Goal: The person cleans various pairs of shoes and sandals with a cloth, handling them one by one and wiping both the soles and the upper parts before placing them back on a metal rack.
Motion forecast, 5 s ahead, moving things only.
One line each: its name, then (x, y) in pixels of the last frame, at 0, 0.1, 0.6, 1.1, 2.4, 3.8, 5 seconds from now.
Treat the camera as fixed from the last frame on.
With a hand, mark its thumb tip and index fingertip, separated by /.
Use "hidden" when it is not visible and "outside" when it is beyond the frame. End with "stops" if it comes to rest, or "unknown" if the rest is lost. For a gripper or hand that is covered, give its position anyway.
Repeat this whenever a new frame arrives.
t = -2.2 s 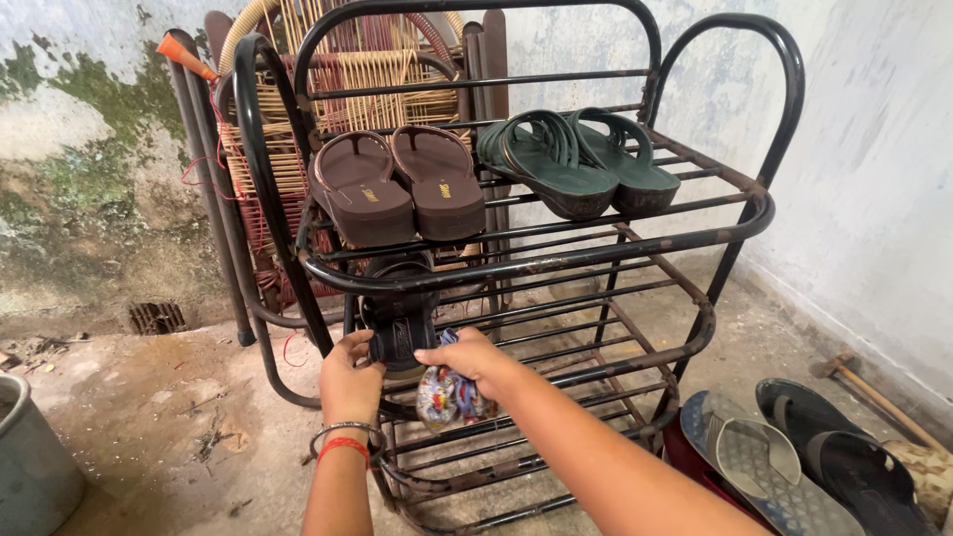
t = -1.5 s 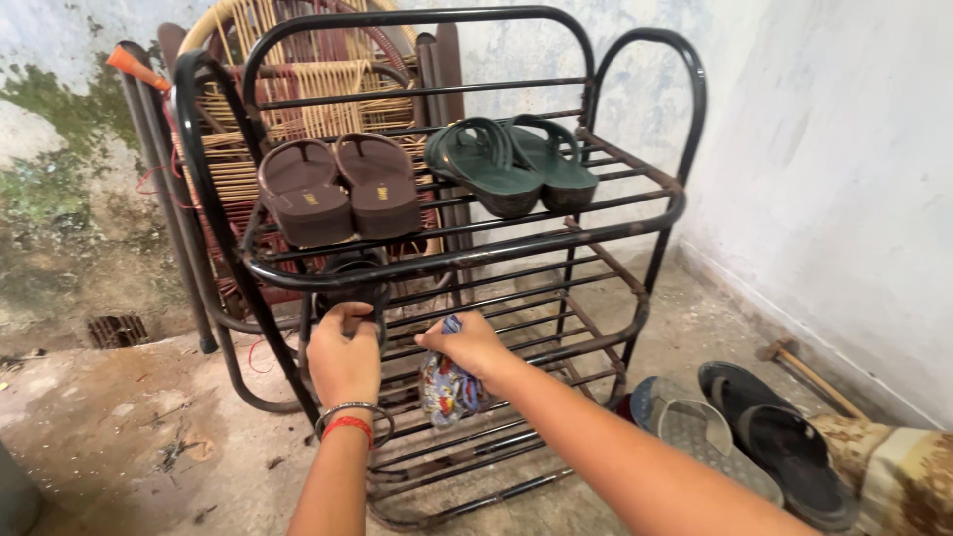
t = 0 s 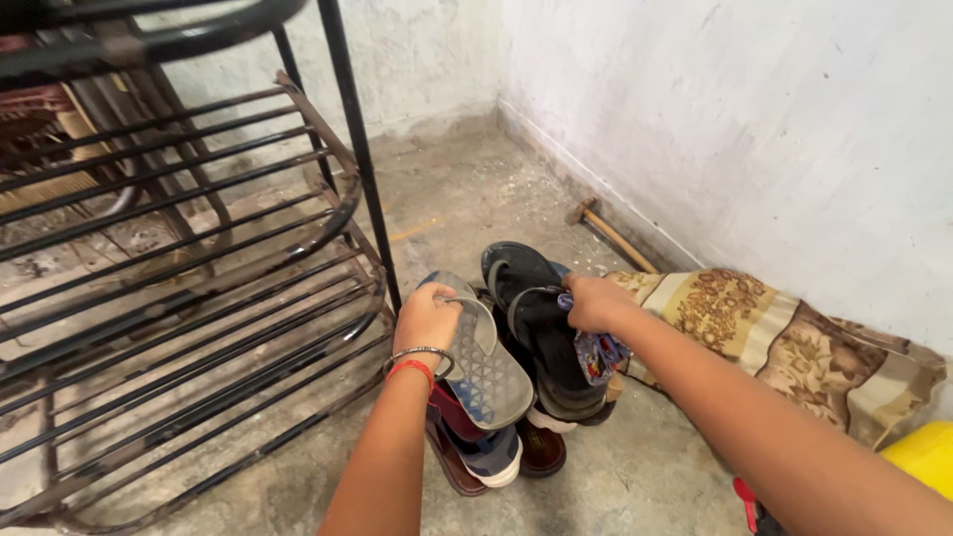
multicoloured patterned cloth: (596, 350) (596, 354) (600, 324) (589, 337) (581, 414) (520, 352) (523, 374)
black sandal with grey heel strap: (545, 331) (543, 327) (574, 339) (564, 356) (476, 398) (493, 375) (446, 395)
left hand: (458, 305)/(451, 296) (459, 304)/(452, 295) (471, 322)/(456, 309) (495, 349)/(469, 355) (420, 368)/(394, 357) (463, 357)/(441, 324) (422, 334)/(409, 339)
right hand: (576, 316)/(565, 283) (573, 322)/(563, 286) (575, 271)/(561, 256) (547, 289)/(532, 277) (534, 382)/(509, 357) (497, 297)/(495, 293) (524, 350)/(503, 331)

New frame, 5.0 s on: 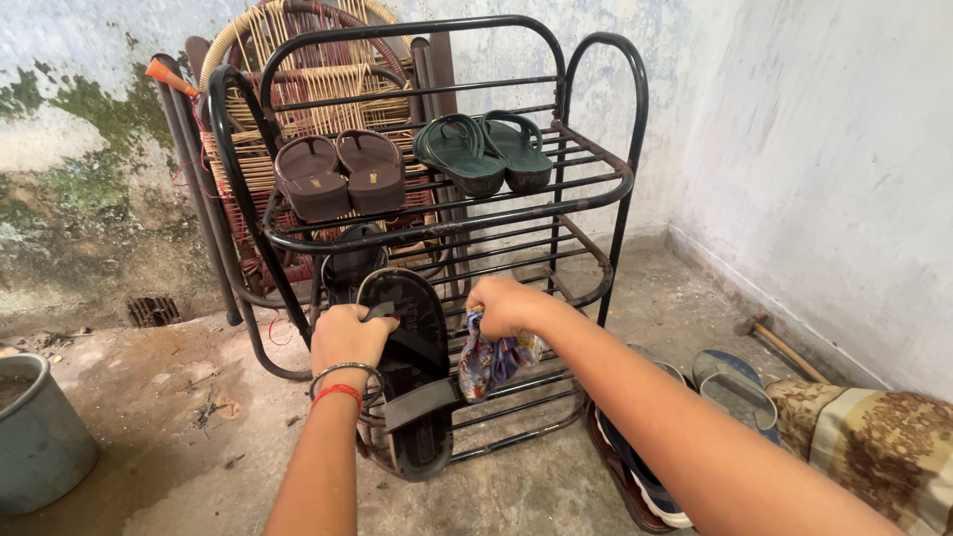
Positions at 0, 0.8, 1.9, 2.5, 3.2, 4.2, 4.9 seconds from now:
multicoloured patterned cloth: (493, 359) (505, 359) (427, 316) (426, 310) (495, 359) (377, 203) (403, 322)
black sandal with grey heel strap: (410, 372) (404, 371) (408, 368) (405, 365) (404, 368) (390, 358) (384, 361)
left hand: (393, 320)/(381, 327) (380, 320)/(368, 326) (372, 313)/(356, 334) (370, 308)/(359, 314) (374, 313)/(360, 322) (355, 307)/(341, 317) (343, 305)/(332, 327)
right hand: (493, 336)/(474, 320) (505, 333)/(479, 324) (454, 309)/(429, 295) (454, 299)/(430, 288) (502, 347)/(479, 339) (413, 220)/(400, 187) (430, 311)/(406, 301)

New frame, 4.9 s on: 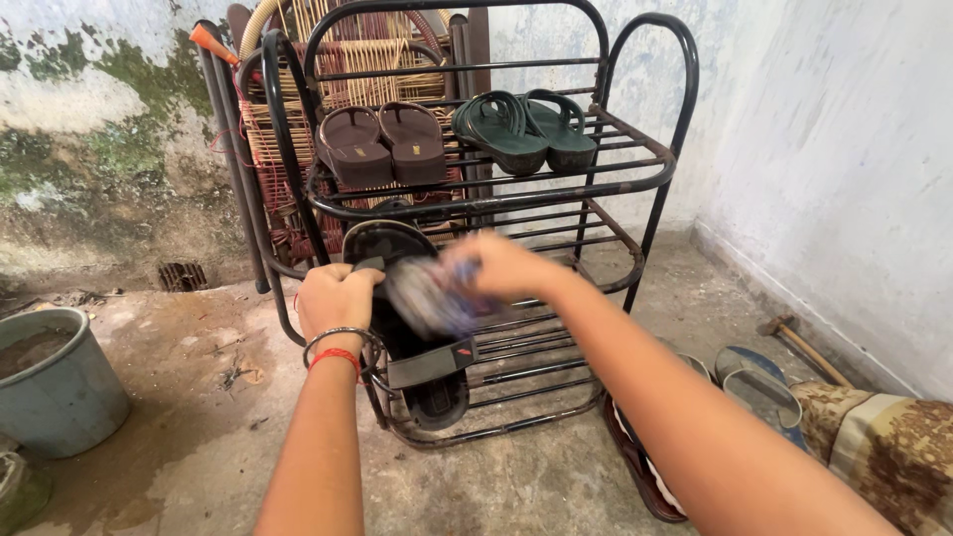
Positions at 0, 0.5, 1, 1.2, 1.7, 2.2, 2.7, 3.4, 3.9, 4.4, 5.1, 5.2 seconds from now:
multicoloured patterned cloth: (433, 296) (418, 170) (441, 223) (426, 221) (444, 179) (451, 239) (506, 299) (536, 297) (450, 284) (441, 139) (431, 202) (478, 290)
black sandal with grey heel strap: (412, 333) (420, 328) (416, 328) (433, 337) (424, 325) (424, 319) (423, 320) (426, 309) (429, 315) (432, 312) (433, 318) (426, 317)
left hand: (376, 275)/(364, 297) (384, 274)/(371, 277) (372, 273)/(362, 293) (385, 269)/(375, 280) (386, 269)/(372, 282) (382, 271)/(371, 292) (387, 268)/(373, 280) (386, 258)/(375, 272) (387, 257)/(378, 269) (394, 262)/(378, 266) (388, 261)/(377, 276) (385, 264)/(371, 285)
right hand: (461, 286)/(438, 276) (453, 184)/(452, 158) (473, 218)/(463, 194) (459, 224)/(447, 200) (474, 196)/(464, 173) (473, 222)/(457, 201) (514, 275)/(499, 279) (542, 270)/(529, 260) (462, 282)/(446, 265) (472, 164)/(459, 133) (454, 214)/(440, 201) (505, 278)/(488, 268)

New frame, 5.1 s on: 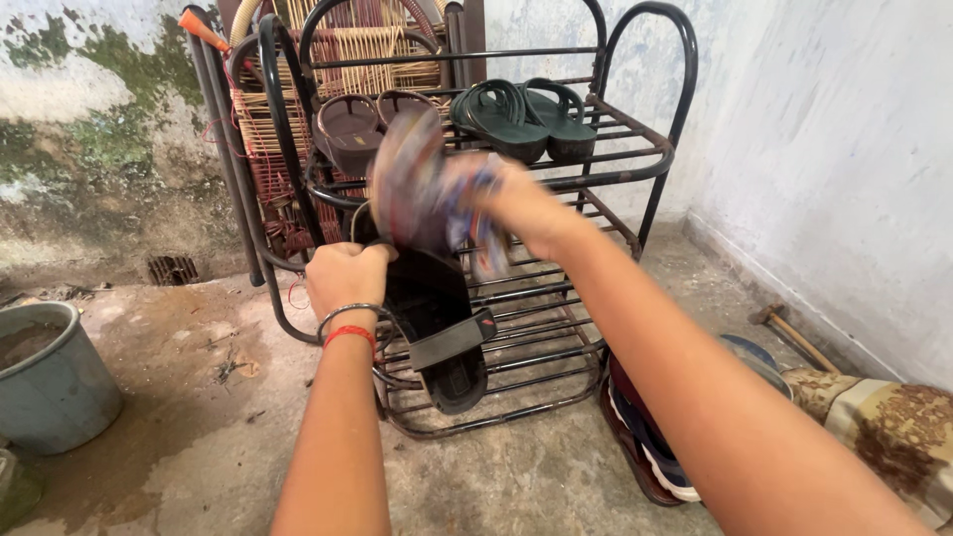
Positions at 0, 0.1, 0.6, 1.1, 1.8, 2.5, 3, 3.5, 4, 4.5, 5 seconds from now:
multicoloured patterned cloth: (432, 191) (477, 281) (429, 239) (462, 141) (448, 259) (528, 288) (449, 228) (448, 191) (490, 259) (533, 297) (484, 299)
black sandal with grey heel strap: (433, 308) (426, 308) (426, 314) (422, 311) (425, 313) (420, 306) (426, 307) (434, 312) (438, 331) (420, 336) (418, 327)
left hand: (387, 251)/(376, 266) (385, 254)/(370, 275) (384, 255)/(370, 270) (385, 257)/(374, 265) (385, 254)/(374, 265) (382, 255)/(370, 265) (388, 249)/(380, 259) (393, 249)/(375, 256) (400, 226)/(373, 268) (340, 205)/(367, 278) (332, 197)/(355, 267)
right hand: (455, 203)/(441, 190) (505, 269)/(487, 259) (457, 231)/(446, 216) (476, 171)/(467, 145) (472, 237)/(434, 234) (505, 265)/(504, 262) (472, 229)/(463, 215) (484, 195)/(487, 188) (486, 238)/(479, 234) (508, 274)/(499, 274) (492, 284)/(483, 285)

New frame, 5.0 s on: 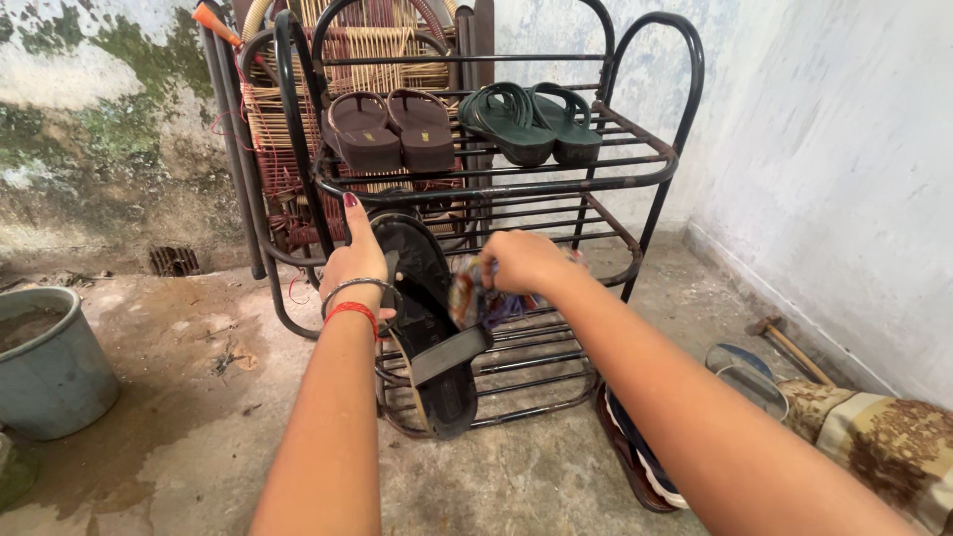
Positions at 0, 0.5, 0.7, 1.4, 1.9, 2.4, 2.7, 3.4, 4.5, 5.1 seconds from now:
multicoloured patterned cloth: (491, 298) (463, 161) (505, 305) (531, 306) (502, 290) (489, 260) (479, 272) (471, 265) (530, 324) (522, 340)
black sandal with grey heel strap: (426, 323) (429, 318) (422, 318) (423, 313) (414, 299) (429, 303) (436, 309) (471, 308) (401, 301) (407, 298)
left hand: (346, 192)/(365, 263) (358, 186)/(365, 261) (350, 194)/(358, 264) (393, 240)/(365, 270) (382, 246)/(374, 261) (389, 242)/(382, 257) (399, 246)/(398, 259) (438, 217)/(406, 266) (322, 232)/(334, 258) (333, 219)/(366, 232)
right hand: (500, 283)/(490, 284) (479, 186)/(476, 169) (519, 279)/(505, 286) (524, 290)/(508, 293) (516, 277)/(493, 280) (470, 230)/(465, 218) (450, 262)/(457, 258) (455, 267)/(463, 248) (534, 317)/(520, 298) (534, 325)/(510, 312)

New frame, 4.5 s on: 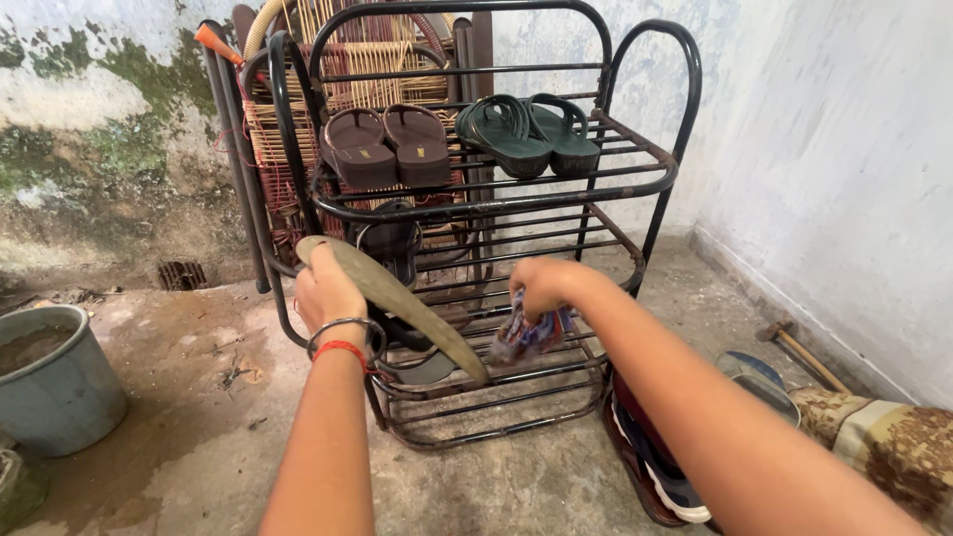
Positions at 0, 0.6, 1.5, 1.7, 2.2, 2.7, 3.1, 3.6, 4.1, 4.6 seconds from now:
multicoloured patterned cloth: (529, 331) (521, 347) (462, 201) (455, 261) (445, 183) (495, 282) (469, 345) (427, 196) (461, 241) (542, 341)
black sandal with grey heel strap: (399, 310) (405, 307) (412, 302) (418, 299) (409, 302) (400, 302) (396, 300) (405, 315) (411, 323) (404, 313)
left hand: (319, 242)/(332, 267) (329, 229)/(363, 242) (343, 227)/(367, 245) (337, 224)/(361, 227) (331, 224)/(354, 227) (329, 224)/(351, 262) (330, 223)/(350, 271) (328, 228)/(354, 260) (365, 221)/(360, 272) (351, 223)/(351, 267)
right hand: (533, 324)/(519, 304) (532, 332)/(509, 319) (487, 199)/(479, 172) (472, 269)/(454, 251) (477, 186)/(468, 163) (499, 273)/(475, 254) (484, 327)/(445, 310) (441, 216)/(433, 185) (480, 237)/(470, 218) (535, 326)/(511, 327)

